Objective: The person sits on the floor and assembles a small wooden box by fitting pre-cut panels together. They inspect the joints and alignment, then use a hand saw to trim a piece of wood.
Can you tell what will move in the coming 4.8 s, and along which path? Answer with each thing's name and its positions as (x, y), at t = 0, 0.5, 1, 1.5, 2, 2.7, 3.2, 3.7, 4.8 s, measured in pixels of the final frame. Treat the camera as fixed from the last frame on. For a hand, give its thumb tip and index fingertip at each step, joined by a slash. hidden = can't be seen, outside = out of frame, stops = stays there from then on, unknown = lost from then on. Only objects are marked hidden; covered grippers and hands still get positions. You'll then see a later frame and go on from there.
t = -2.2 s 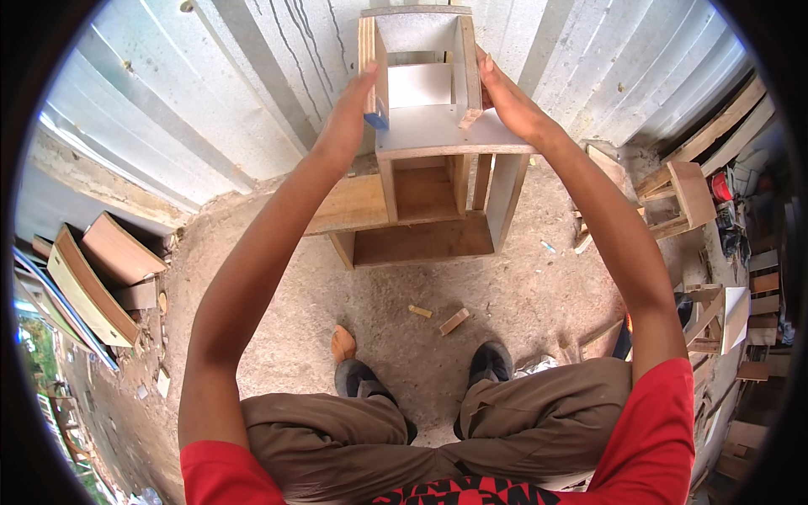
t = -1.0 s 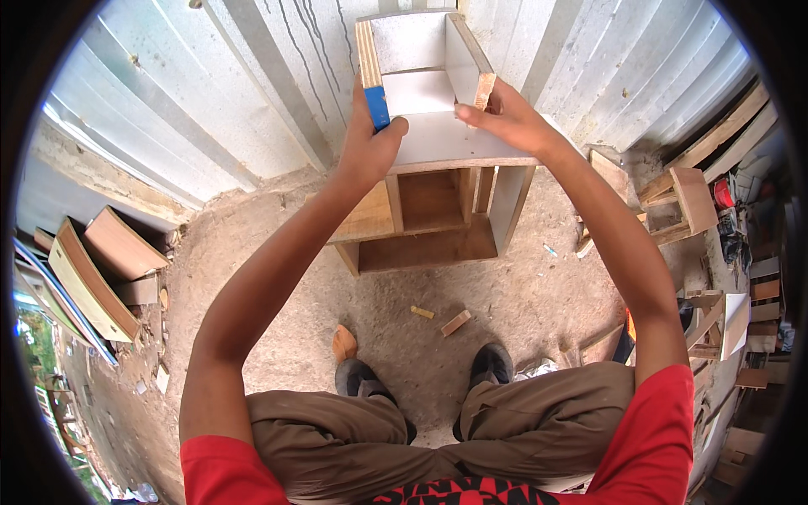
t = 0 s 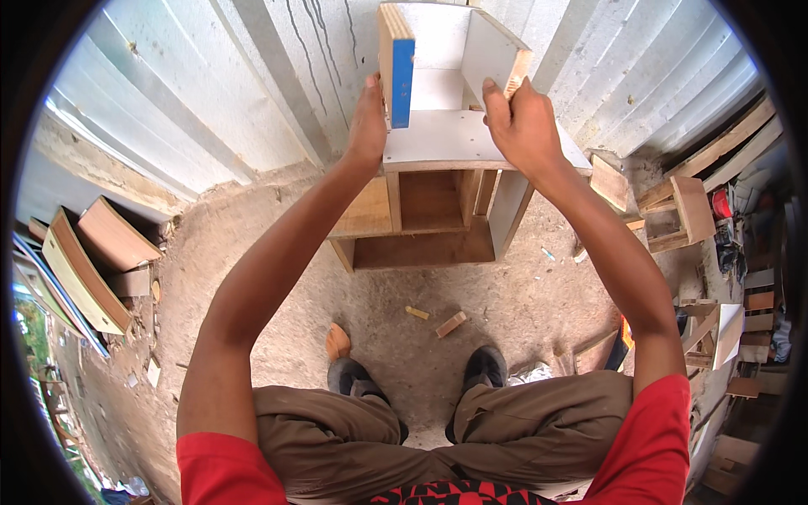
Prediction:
U-shaped three-panel wooden box: (444, 61) (425, 93) (446, 97) (495, 112) (475, 114) (428, 90) (427, 81) stops
left hand: (372, 76)/(392, 79) (365, 77)/(397, 72) (378, 73)/(396, 81) (460, 181)/(418, 100) (464, 193)/(413, 108) (412, 172)/(406, 132) (409, 155)/(398, 115) (389, 118)/(372, 91) (430, 138)/(396, 84)
right hand: (485, 88)/(500, 96) (464, 104)/(486, 108) (462, 122)/(473, 107) (516, 152)/(526, 128) (489, 164)/(500, 137) (440, 121)/(451, 95) (461, 71)/(473, 74) (480, 88)/(481, 83) (478, 79)/(475, 94)

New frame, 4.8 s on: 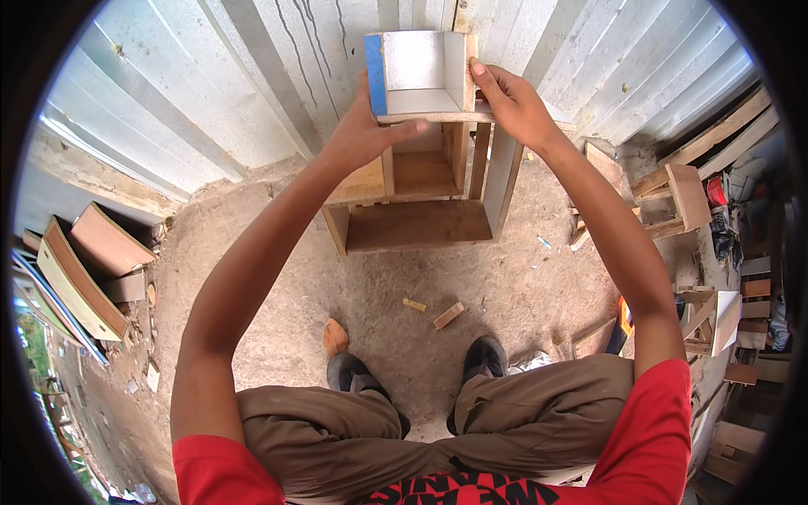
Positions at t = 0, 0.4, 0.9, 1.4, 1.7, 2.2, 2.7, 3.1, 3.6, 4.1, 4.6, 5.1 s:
U-shaped three-panel wooden box: (419, 71) (423, 69) (414, 70) (414, 69) (417, 69) (421, 51) (456, 202) (436, 267) (429, 274) (425, 240) (421, 221) (420, 216)
left hand: (423, 128)/(386, 75) (403, 137)/(391, 94) (398, 134)/(393, 110) (332, 59)/(352, 64) (351, 60)/(385, 69) (393, 74)/(374, 60) (367, 298)/(382, 152) (419, 323)/(400, 213) (419, 283)/(394, 237) (381, 209)/(399, 238) (408, 254)/(391, 232) (398, 249)/(388, 235)
right hand: (471, 67)/(468, 83) (488, 46)/(476, 67) (483, 24)/(471, 37) (445, 54)/(468, 40) (455, 42)/(464, 48) (491, 27)/(473, 27) (507, 179)/(505, 151) (466, 313)/(480, 255) (465, 318)/(469, 247) (459, 250)/(461, 256) (464, 210)/(454, 222) (453, 229)/(466, 234)

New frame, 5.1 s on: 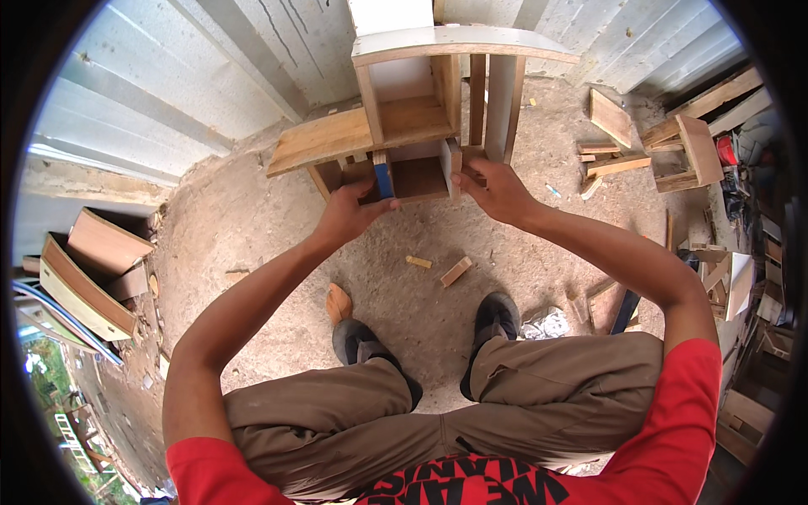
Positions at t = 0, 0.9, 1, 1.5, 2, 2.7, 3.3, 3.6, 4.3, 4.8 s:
right hand: (454, 177)/(469, 183) (459, 189)/(463, 177) (460, 190)/(467, 175) (457, 196)/(469, 170) (458, 197)/(467, 165) (457, 197)/(462, 173) (461, 195)/(464, 174) (461, 196)/(466, 174) (458, 200)/(463, 172) (454, 185)/(465, 128)

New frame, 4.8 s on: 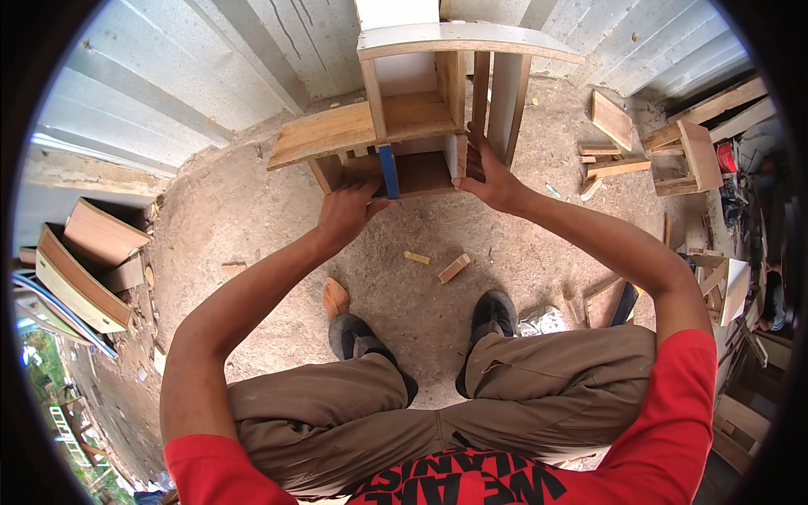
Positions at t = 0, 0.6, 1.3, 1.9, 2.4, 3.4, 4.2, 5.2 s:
U-shaped three-panel wooden box: (422, 162) (426, 161) (433, 196) (474, 227) hidden hidden hidden hidden
left hand: (391, 203)/(381, 181) (397, 216)/(383, 187) (411, 211)/(399, 205) (417, 207)/(420, 186) unknown
right hand: (456, 181)/(468, 125) (443, 167)/(453, 154) (457, 251)/(468, 187) (497, 286)/(509, 177) unknown

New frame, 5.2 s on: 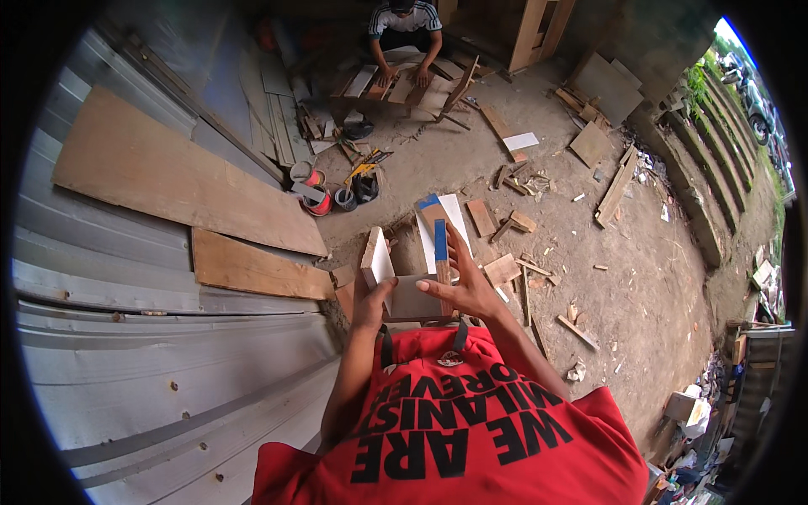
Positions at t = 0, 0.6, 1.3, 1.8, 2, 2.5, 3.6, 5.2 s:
U-shaped three-panel wooden box: (409, 278) (430, 215) (423, 145) (429, 193) (432, 241) (477, 288) (485, 290) (475, 275)
brown plank with blue end: (432, 215) (432, 215) (432, 215) (432, 215) (432, 215) (432, 215) (449, 236) (457, 226)
left hand: (392, 281)/(380, 245) (415, 215)/(413, 182) (407, 138)/(425, 123) (436, 172)/(443, 176) (439, 200)/(441, 204) (441, 262)/(463, 239) (446, 267)/(472, 248) (452, 251)/(475, 230)
right hand: (422, 287)/(450, 225) (441, 218)/(472, 185) (425, 139)/(467, 152) (433, 191)/(467, 212) (437, 240)/(463, 263) (480, 291)/(478, 298) (485, 294)/(493, 308) (473, 283)/(494, 292)

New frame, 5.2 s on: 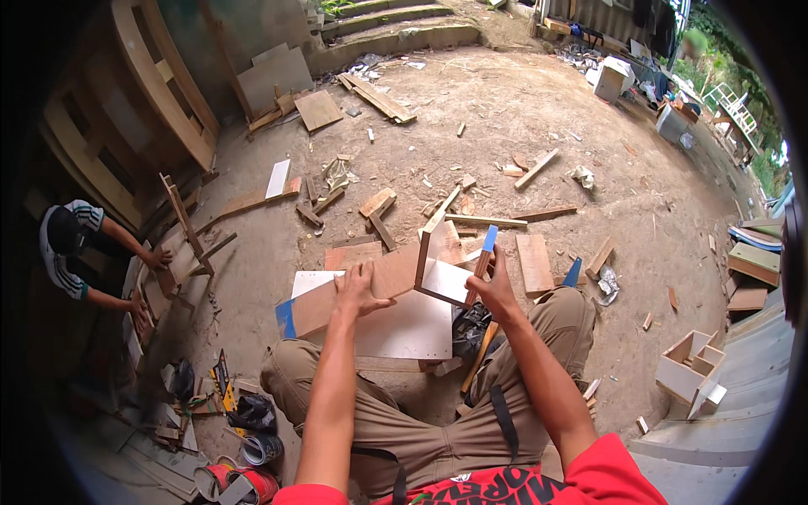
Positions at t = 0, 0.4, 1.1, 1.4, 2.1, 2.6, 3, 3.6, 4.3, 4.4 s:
U-shaped three-panel wooden box: (452, 268) (447, 263) (415, 309) (415, 313) (413, 318) stops
brown plank with blue end: (353, 290) (335, 251) (343, 283) (347, 288) (338, 293) (337, 296) (339, 299) (341, 298) (346, 287) (348, 288)
left hand: (394, 308)/(369, 259) (356, 280)/(326, 227) (371, 320)/(371, 262) (373, 322)/(377, 267) (368, 322)/(376, 266) (391, 325)/(389, 266) (391, 329)/(389, 270) (384, 328)/(393, 272) (383, 321)/(391, 266) (381, 318)/(380, 267)
right hand: (467, 274)/(490, 240) (459, 280)/(481, 236) (433, 325)/(438, 265) (428, 327)/(433, 261) (434, 316)/(430, 248) (449, 313)/(436, 250) (448, 314)/(436, 252) (442, 321)/(438, 253) (436, 318)/(443, 257) (436, 316)/(442, 256)

